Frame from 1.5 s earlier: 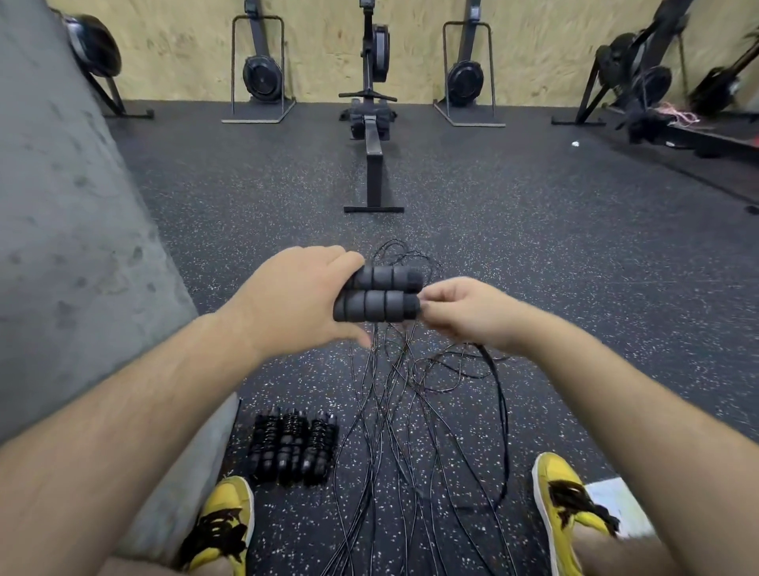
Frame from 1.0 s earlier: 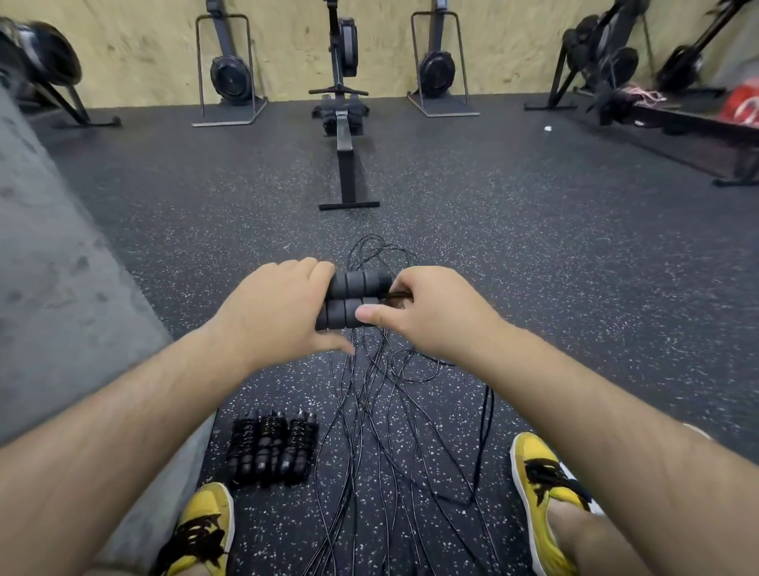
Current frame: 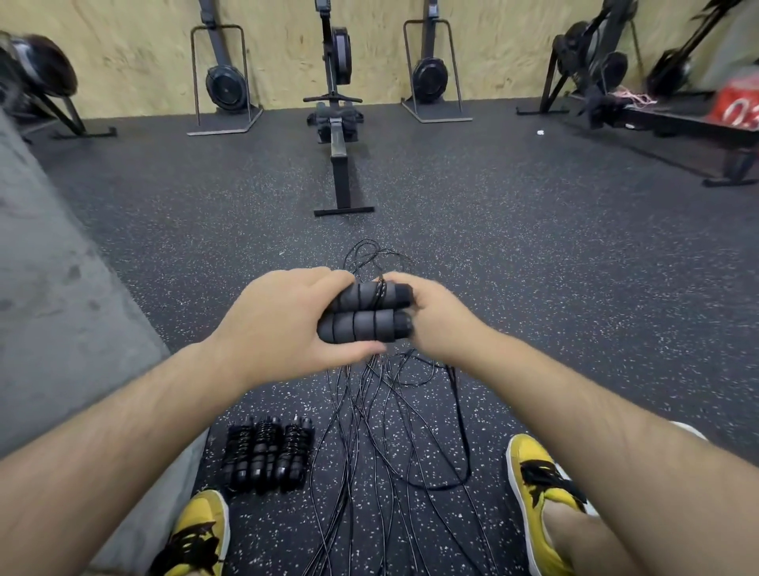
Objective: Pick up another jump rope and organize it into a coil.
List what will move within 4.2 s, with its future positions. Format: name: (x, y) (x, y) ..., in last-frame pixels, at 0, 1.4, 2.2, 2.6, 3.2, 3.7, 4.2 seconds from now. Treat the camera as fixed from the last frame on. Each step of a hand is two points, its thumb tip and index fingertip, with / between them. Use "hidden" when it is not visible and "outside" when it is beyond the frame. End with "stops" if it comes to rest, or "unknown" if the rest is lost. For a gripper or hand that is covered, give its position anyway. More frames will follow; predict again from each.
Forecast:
black jump rope with foam handles: (365, 312) (338, 298) (370, 334) (339, 280) (362, 344) (361, 309) (343, 334)
left hand: (383, 347)/(343, 309) (343, 333)/(329, 272) (359, 378)/(370, 305) (346, 332)/(325, 266) (348, 385)/(352, 322) (332, 354)/(334, 305) (327, 359)/(334, 314)
right hand: (389, 309)/(370, 309) (337, 340)/(343, 358) (385, 287)/(384, 303) (346, 332)/(339, 363) (365, 293)/(371, 291) (362, 347)/(358, 373) (359, 316)/(371, 336)

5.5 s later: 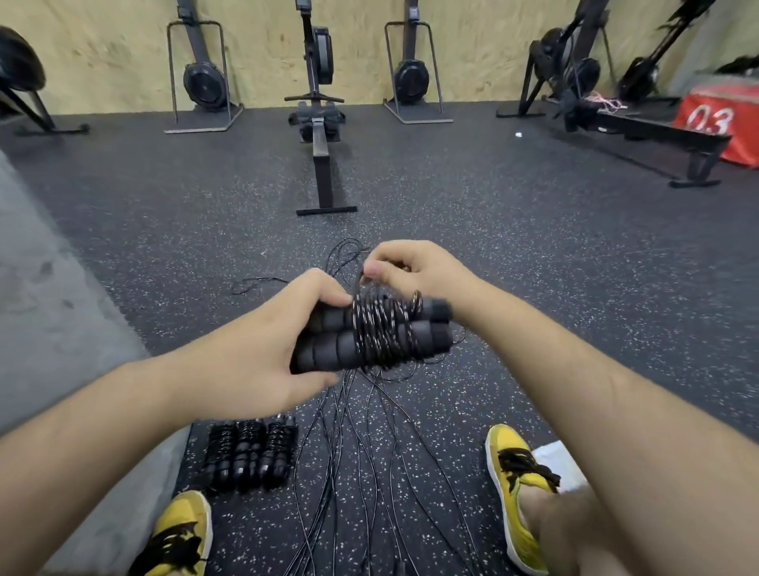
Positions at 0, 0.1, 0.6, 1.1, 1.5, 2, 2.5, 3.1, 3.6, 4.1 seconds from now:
black jump rope with foam handles: (374, 331) (364, 307) (312, 314) (351, 277) (283, 237) (284, 243) (290, 236) (306, 233) (294, 235) (290, 232)
left hand: (360, 375)/(343, 319) (338, 356)/(331, 286) (289, 338)/(298, 300) (352, 318)/(341, 245) (292, 250)/(279, 218) (273, 241)/(265, 187) (279, 230)/(276, 184) (294, 226)/(288, 177) (280, 229)/(277, 183) (274, 221)/(271, 175)
right hand: (367, 266)/(366, 278) (374, 314)/(364, 322) (317, 322)/(347, 343) (348, 319)/(359, 328) (306, 291)/(303, 272) (329, 251)/(336, 172) (348, 267)/(300, 216) (345, 280)/(341, 281) (308, 301)/(316, 256) (308, 298)/(302, 270)

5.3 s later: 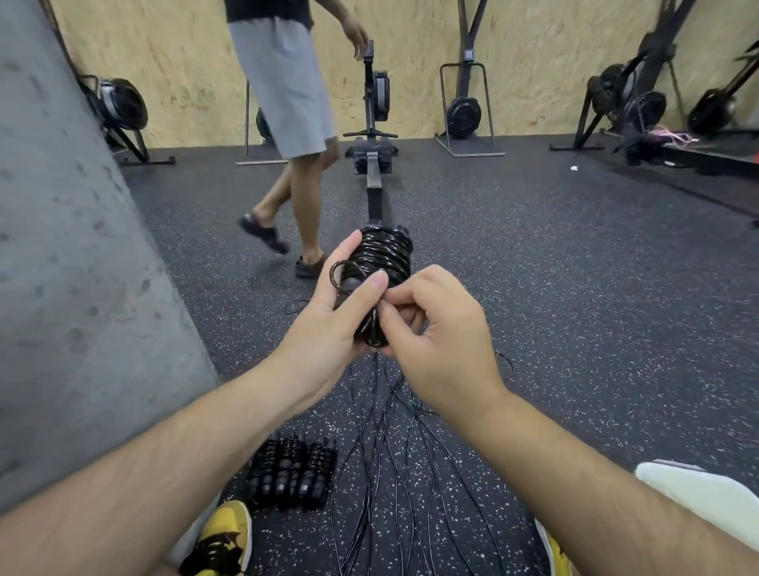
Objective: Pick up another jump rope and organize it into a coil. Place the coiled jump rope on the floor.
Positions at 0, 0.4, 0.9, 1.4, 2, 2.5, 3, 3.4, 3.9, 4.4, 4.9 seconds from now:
black jump rope with foam handles: (378, 271) (342, 284) (320, 313) (300, 399) (275, 445) (272, 451) stops
left hand: (384, 281)/(364, 231) (340, 276)/(329, 239) (308, 318)/(315, 293) (287, 420)/(291, 400) (263, 475)/(264, 450) unknown
right hand: (384, 299)/(384, 310) (355, 317)/(352, 289) (303, 330)/(338, 311) (293, 414)/(304, 411) (275, 455)/(289, 444) (259, 447)/(266, 434) (423, 520)/(422, 512) (416, 548)/(420, 529) (415, 549)/(420, 535) (399, 510)/(398, 525) (424, 531)/(422, 539)

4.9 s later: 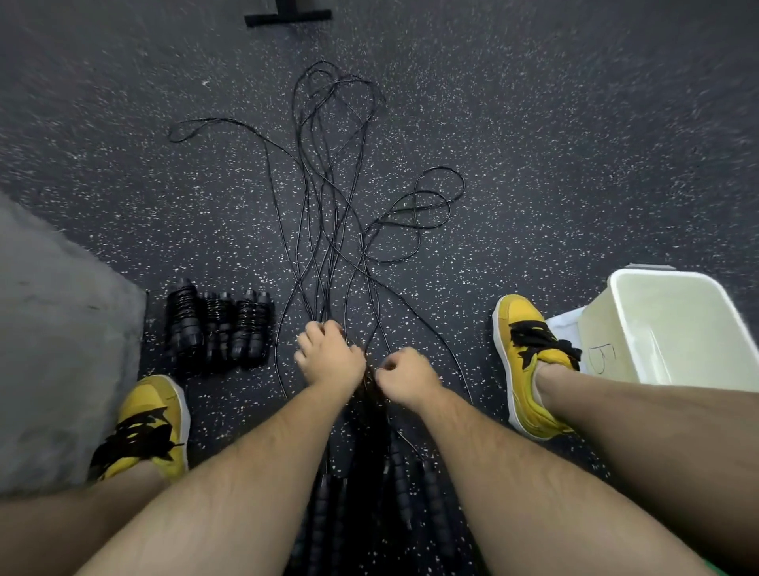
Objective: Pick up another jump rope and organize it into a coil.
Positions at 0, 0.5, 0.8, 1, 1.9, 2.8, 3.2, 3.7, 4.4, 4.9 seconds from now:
black jump rope with foam handles: (415, 315) (427, 343) (413, 365) (401, 360) (327, 324) (271, 176) (264, 139) (279, 114) (255, 34) (252, 9)
left hand: (353, 343)/(337, 329) (399, 366)/(400, 365) (404, 370)/(408, 372) (389, 334)/(387, 346) (305, 208)/(338, 222) (233, 15)/(279, 23) outside/(231, 73) (241, 166)/(269, 167) (158, 93)/(211, 105) (278, 99)/(282, 129)
right hand: (379, 375)/(378, 381) (421, 368)/(442, 348) (420, 383)/(431, 374) (404, 374)/(412, 377) (346, 355)/(337, 369) (295, 132)/(270, 144) (200, 43)/(177, 59) (247, 13)/(235, 28) (302, 50)/(336, 93) outside

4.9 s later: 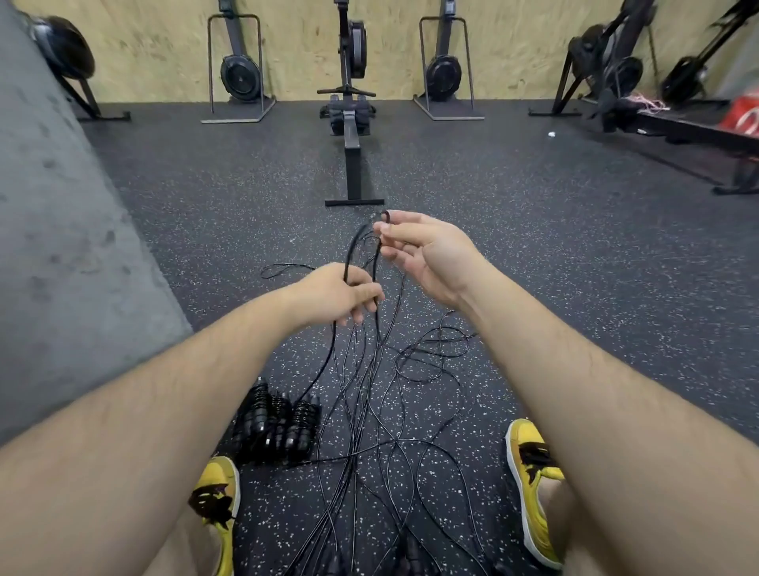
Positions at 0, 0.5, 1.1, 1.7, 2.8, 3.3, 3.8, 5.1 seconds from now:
black jump rope with foam handles: (375, 255) (374, 272) (374, 270) (372, 273) (369, 267) (361, 277) (377, 292) (395, 293)
left hand: (379, 287)/(378, 298) (360, 233)/(368, 241) (366, 212)/(383, 226) (373, 229)/(387, 241) (373, 203)/(388, 224) (365, 221)/(384, 243) (393, 227)/(400, 250) (382, 216)/(387, 230)
right hand: (383, 235)/(381, 220) (376, 285)/(379, 296) (362, 306)/(361, 310) (374, 308)/(366, 293) (357, 299)/(363, 311) (354, 275)/(367, 290) (414, 267)/(393, 262) (396, 305)/(401, 316)

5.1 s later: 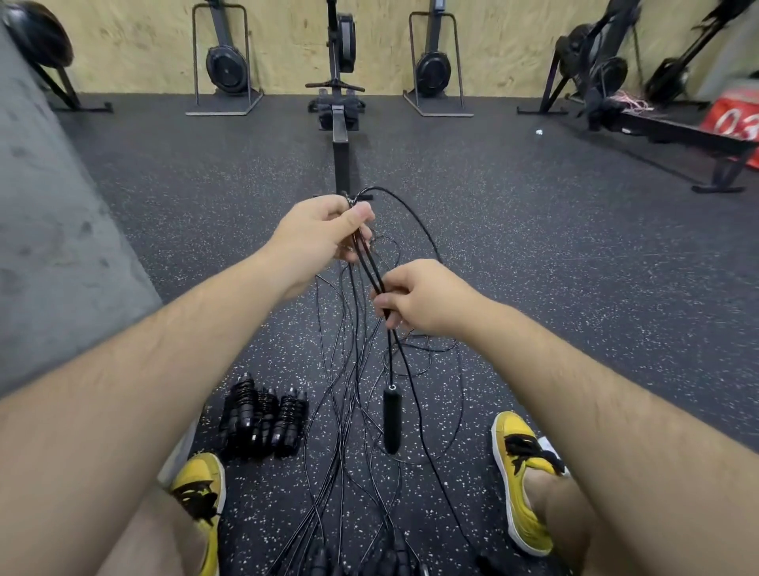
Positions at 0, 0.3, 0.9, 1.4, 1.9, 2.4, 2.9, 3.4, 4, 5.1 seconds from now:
black jump rope with foam handles: (379, 285) (369, 274) (384, 291) (371, 298) (358, 312) (358, 318) (368, 336) (348, 338) (366, 321) (336, 255)
left hand: (366, 208)/(371, 222) (370, 239)/(372, 243) (383, 240)/(392, 246) (366, 232)/(374, 234) (361, 236)/(369, 237) (359, 238)/(377, 245) (360, 226)/(372, 232) (389, 305)/(385, 300) (380, 261)/(376, 271) (316, 268)/(312, 244)
right hand: (381, 298)/(386, 309) (380, 249)/(382, 250) (406, 267)/(409, 250) (375, 255)/(378, 254) (376, 282)/(373, 274) (355, 246)/(361, 261) (359, 301)/(358, 296) (361, 239)/(376, 260) (377, 273)/(377, 261) (362, 270)/(363, 239)

